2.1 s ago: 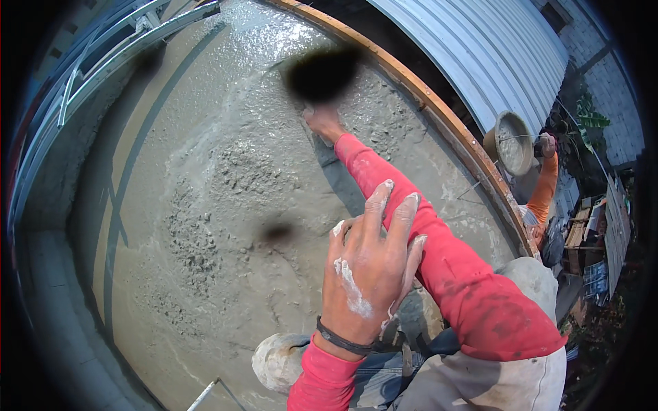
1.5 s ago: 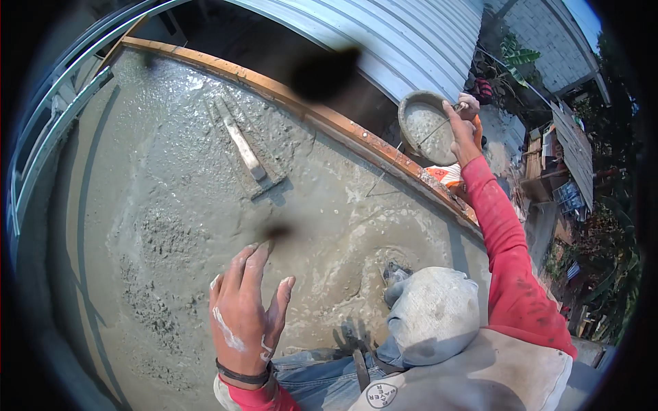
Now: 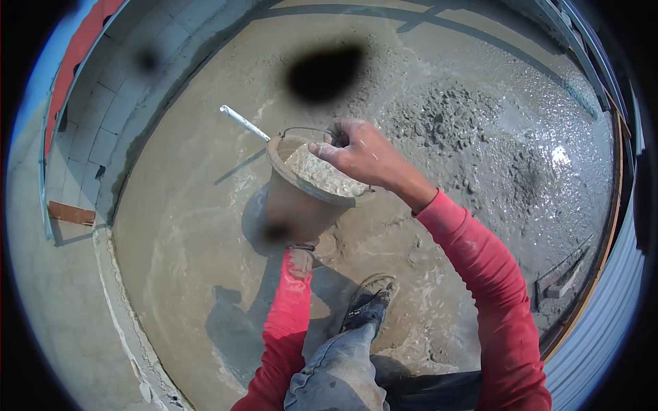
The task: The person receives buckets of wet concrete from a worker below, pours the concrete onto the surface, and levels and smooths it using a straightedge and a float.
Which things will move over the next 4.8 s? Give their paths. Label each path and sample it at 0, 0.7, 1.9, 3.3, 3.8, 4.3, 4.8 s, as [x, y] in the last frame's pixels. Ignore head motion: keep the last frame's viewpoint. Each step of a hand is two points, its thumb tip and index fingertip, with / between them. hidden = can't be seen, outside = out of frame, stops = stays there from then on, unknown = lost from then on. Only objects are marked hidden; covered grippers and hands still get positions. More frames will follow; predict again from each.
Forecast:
cement-coated orange bucket: [311, 187] [289, 75] [564, 272] hidden hidden hidden hidden
cement-coated orange bucket: hidden hidden outside outside [540, 403] [560, 407] [535, 341]
left hand: [273, 188]/[306, 167] [266, 41]/[243, 49] [503, 167]/[500, 143] [507, 268]/[516, 243] [506, 285]/[508, 261] [529, 363]/[521, 386] [460, 279]/[478, 284]
right hand: [316, 147]/[339, 149] [345, 80]/[360, 97] [551, 305]/[570, 294] [486, 397]/[479, 395] [542, 403]/[532, 410] unknown

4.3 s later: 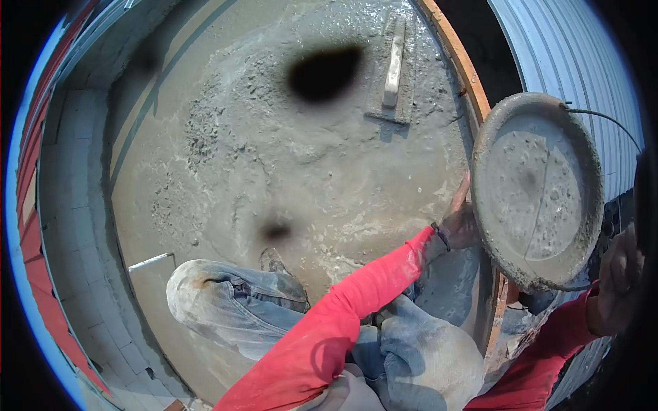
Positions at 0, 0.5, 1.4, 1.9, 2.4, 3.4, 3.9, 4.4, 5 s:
cement-coated orange bucket: [535, 192] [298, 203] [234, 115] [234, 95] [619, 234] hidden hidden hidden hidden
left hand: [468, 170]/[503, 192] [285, 207]/[318, 186] [171, 129]/[181, 116] [210, 126]/[206, 115] [311, 85]/[301, 68] [438, 194]/[429, 154] [418, 158]/[416, 121] [393, 139]/[392, 107] [386, 139]/[383, 110]
right hand: [638, 215]/[629, 177] [337, 207]/[359, 201] [288, 102]/[294, 96] [290, 130]/[291, 98] unknown

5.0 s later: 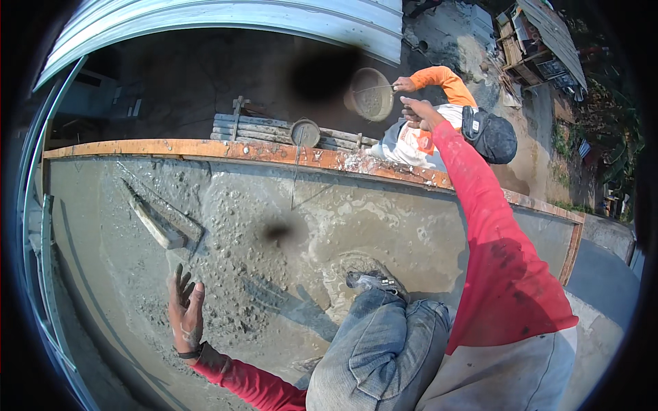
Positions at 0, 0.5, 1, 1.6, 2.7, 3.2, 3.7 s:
cement-coated orange bucket: [370, 95] [345, 73] [322, 152] [240, 293] [191, 366] [121, 290] hidden
left hand: [196, 283]/[178, 264] [222, 265]/[211, 248] [269, 222]/[290, 186] [242, 307]/[241, 291] outside/[175, 406] unknown
right hand: [399, 94]/[402, 103] [368, 1]/[377, 12] unknown

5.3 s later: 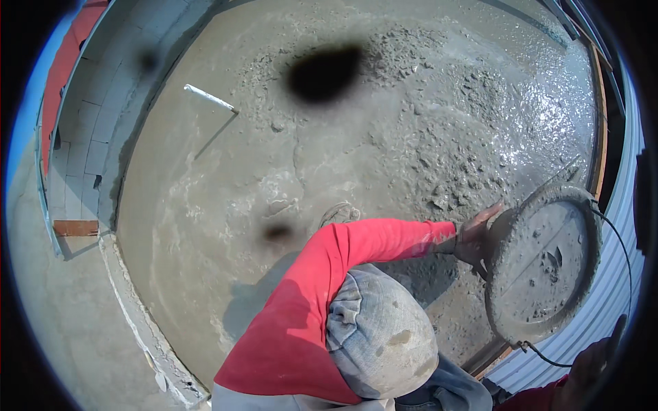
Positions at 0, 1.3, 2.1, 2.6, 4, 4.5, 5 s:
cement-coated orange bucket: [539, 265] [206, 133] [336, 84] [587, 289] hidden hidden hidden
cement-coated orange bucket: hidden hidden hidden outside [478, 348] [509, 353] [569, 363]
left hand: [498, 201]/[517, 238] [160, 142]/[168, 145] [268, 86]/[284, 84] [536, 123]/[540, 122] [467, 212]/[477, 187] [462, 169]/[456, 145] [517, 236]/[495, 263]

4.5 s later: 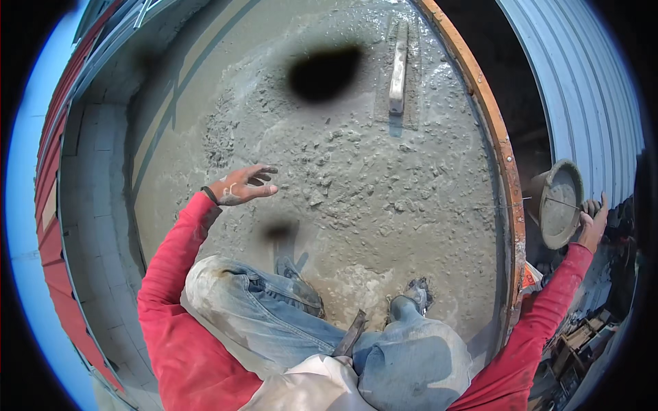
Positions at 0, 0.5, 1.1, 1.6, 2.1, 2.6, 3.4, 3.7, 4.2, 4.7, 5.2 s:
cement-coated orange bucket: [555, 204] [558, 202] [291, 253] [246, 284] [206, 254] [193, 269] hidden hidden hidden hidden hidden
left hand: [281, 185]/[278, 167] [365, 168]/[396, 195] [245, 252]/[252, 231] [196, 291]/[215, 280] [135, 243]/[156, 256] [146, 292]/[175, 276] [183, 295]/[228, 279] [116, 271]/[153, 257] [206, 364]/[204, 341] [223, 391]/[218, 367] [234, 386]/[234, 374]

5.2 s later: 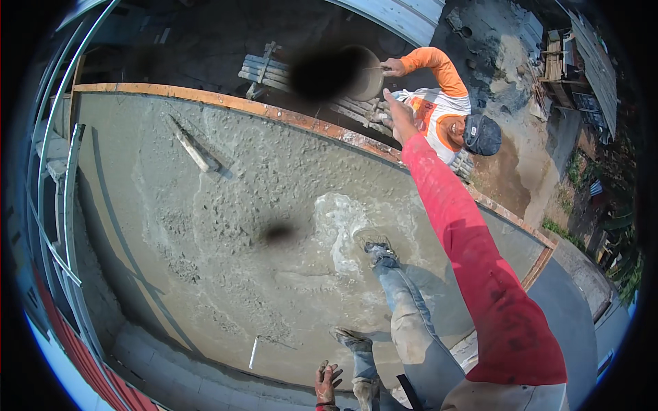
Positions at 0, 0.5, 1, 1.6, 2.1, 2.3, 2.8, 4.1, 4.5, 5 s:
cement-coated orange bucket: [358, 73] [353, 84] [332, 345] [300, 356] [273, 383] [261, 386] [302, 383] [339, 300] [273, 342] [302, 313]
left hand: [328, 365]/[327, 359] [345, 373]/[346, 370] [345, 296]/[357, 283] [314, 348]/[309, 336] [283, 397]/[285, 385] [267, 404]/[274, 397] [307, 397]/[311, 384] [300, 346]/[305, 337] outside/[227, 406] [272, 364]/[272, 352]
right hand: [387, 86]/[387, 92] [370, 39]/[374, 43] [363, 350]/[380, 355] [296, 378]/[292, 371] [258, 381]/[251, 377] [253, 383]/[249, 376] [295, 378]/[283, 370] [389, 340]/[384, 332] [297, 322]/[315, 313] [310, 357]/[305, 344]

